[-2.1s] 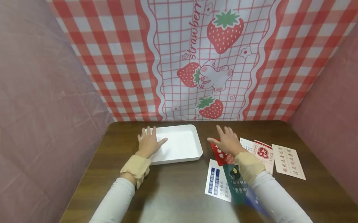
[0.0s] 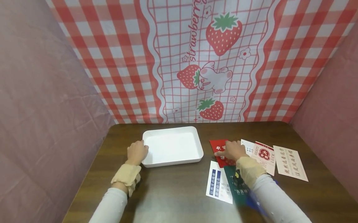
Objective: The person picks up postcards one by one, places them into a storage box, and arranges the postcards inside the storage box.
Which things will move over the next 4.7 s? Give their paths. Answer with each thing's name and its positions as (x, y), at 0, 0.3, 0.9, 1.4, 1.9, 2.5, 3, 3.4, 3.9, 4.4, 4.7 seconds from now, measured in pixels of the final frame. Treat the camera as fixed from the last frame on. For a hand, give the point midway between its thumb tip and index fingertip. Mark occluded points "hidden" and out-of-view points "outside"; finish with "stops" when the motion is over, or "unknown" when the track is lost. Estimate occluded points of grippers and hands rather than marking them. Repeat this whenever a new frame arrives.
red postcard with large white characters: (222, 153) (222, 153) (222, 153) (222, 152) (223, 152) (223, 151) (222, 147) (220, 143) (218, 140) (213, 136) (210, 136)
right hand: (223, 150) (223, 152) (224, 150) (225, 150) (227, 149) (230, 144) (230, 138) (230, 136) (229, 132) (224, 130) (221, 129)

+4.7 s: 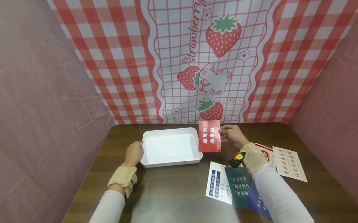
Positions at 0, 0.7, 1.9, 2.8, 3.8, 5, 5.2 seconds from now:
red postcard with large white characters: (210, 136) (202, 136) (189, 137) (182, 140) (183, 142) (177, 144) (175, 145)
right hand: (221, 130) (214, 129) (201, 131) (194, 135) (196, 138) (191, 143) (190, 144)

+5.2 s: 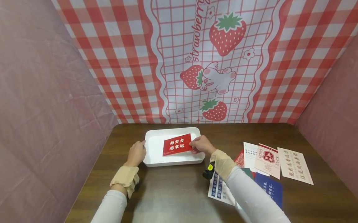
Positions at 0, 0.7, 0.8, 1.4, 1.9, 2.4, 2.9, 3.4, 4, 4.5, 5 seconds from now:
white postcard with small dark text: (251, 155) (251, 155) (251, 155) (251, 155) (251, 155) (251, 155) (251, 155) (251, 155) (251, 155) (254, 175) (236, 157)
right hand: (193, 144) (197, 142) (199, 142) (206, 141) (213, 140) (221, 143) (232, 145) (238, 148) (247, 150) (249, 151) (246, 150)

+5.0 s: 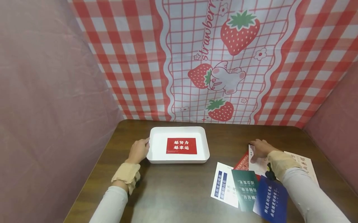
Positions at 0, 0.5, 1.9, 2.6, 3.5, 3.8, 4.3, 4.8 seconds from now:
white postcard with small dark text: (257, 163) (259, 161) (257, 162) (253, 157) (252, 153) (252, 152) (252, 148) (250, 144)
right hand: (252, 152) (254, 151) (255, 142) (257, 136) (261, 134) (262, 133) (261, 132) (262, 128)

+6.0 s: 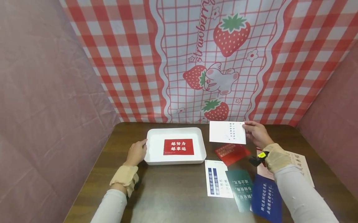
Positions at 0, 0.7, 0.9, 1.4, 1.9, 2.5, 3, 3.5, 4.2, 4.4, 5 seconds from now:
white postcard with small dark text: (228, 133) (216, 130) (212, 130) (205, 131) (199, 134) (191, 139) (188, 144) (183, 148) (179, 151) stops
right hand: (245, 123) (234, 122) (231, 122) (223, 123) (217, 126) (207, 131) (202, 134) (202, 136) (211, 131) (213, 132) (221, 132)

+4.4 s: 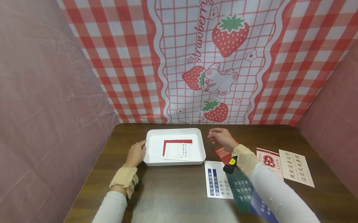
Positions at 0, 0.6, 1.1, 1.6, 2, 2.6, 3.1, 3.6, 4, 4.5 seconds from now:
red postcard with small pale text: (225, 155) (225, 155) (225, 155) (225, 155) (228, 153) (232, 154) (229, 152) (223, 148) (226, 148) (229, 142)
right hand: (212, 132) (220, 133) (226, 135) (229, 140) (232, 145) (233, 150) (234, 150) (234, 145) (238, 141) (240, 135)

